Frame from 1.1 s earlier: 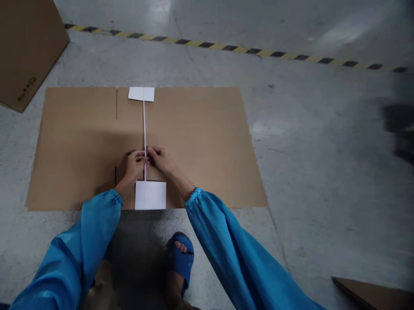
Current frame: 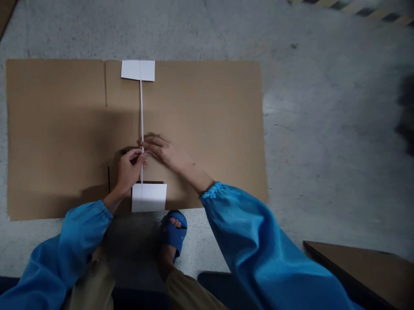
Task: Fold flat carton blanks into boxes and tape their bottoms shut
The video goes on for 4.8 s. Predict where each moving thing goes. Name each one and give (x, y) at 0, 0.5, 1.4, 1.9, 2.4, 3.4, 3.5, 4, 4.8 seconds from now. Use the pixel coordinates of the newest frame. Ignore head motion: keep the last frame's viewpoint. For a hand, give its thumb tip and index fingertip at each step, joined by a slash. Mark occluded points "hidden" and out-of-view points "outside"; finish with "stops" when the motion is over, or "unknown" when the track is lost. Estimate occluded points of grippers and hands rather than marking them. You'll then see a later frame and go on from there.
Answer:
left hand: (145, 156)/(147, 154) (145, 155)/(146, 154) (144, 158)/(149, 157) (143, 158)/(148, 159) (144, 157)/(147, 156) (144, 156)/(146, 157) (144, 157)/(146, 157) (143, 157)/(145, 159) (149, 142)/(148, 146)
right hand: (146, 152)/(138, 145) (147, 152)/(140, 150) (148, 152)/(148, 156) (144, 155)/(147, 155) (141, 153)/(144, 154) (164, 80)/(159, 96) (166, 85)/(159, 103) (137, 138)/(143, 139) (139, 134)/(146, 140)

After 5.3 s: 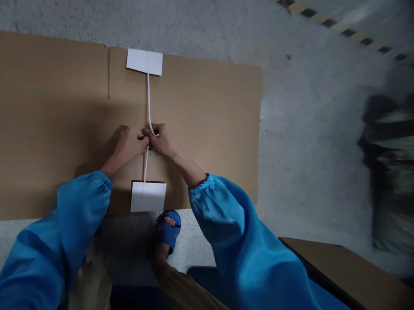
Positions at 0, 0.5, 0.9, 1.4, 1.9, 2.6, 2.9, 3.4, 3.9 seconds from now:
white plastic strap: (150, 129) (173, 109) (130, 178) stops
left hand: (144, 139)/(144, 149) (123, 142)/(124, 151) (76, 196)/(94, 151) unknown
right hand: (142, 131)/(149, 139) (166, 115)/(167, 129) (161, 187)/(152, 183) unknown

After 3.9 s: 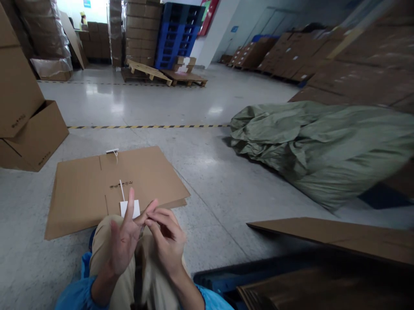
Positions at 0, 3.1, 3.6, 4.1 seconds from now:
left hand: (110, 216)/(130, 192) (51, 297)/(47, 300) (51, 240)/(44, 245) (54, 219)/(60, 223)
right hand: (149, 219)/(146, 217) (146, 200)/(151, 201) unknown

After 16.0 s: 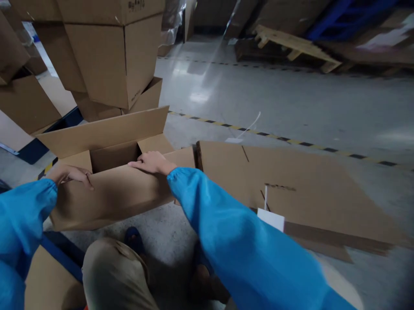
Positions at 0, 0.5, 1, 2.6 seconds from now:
brown cardboard carton: (113, 172) (115, 172) (125, 178) (132, 198)
left hand: (92, 189)/(95, 187) (110, 190)/(109, 179) (109, 195)/(105, 180) (76, 166)/(69, 168)
right hand: (127, 165)/(139, 168) (131, 153)/(132, 144) (112, 138)/(120, 137) unknown

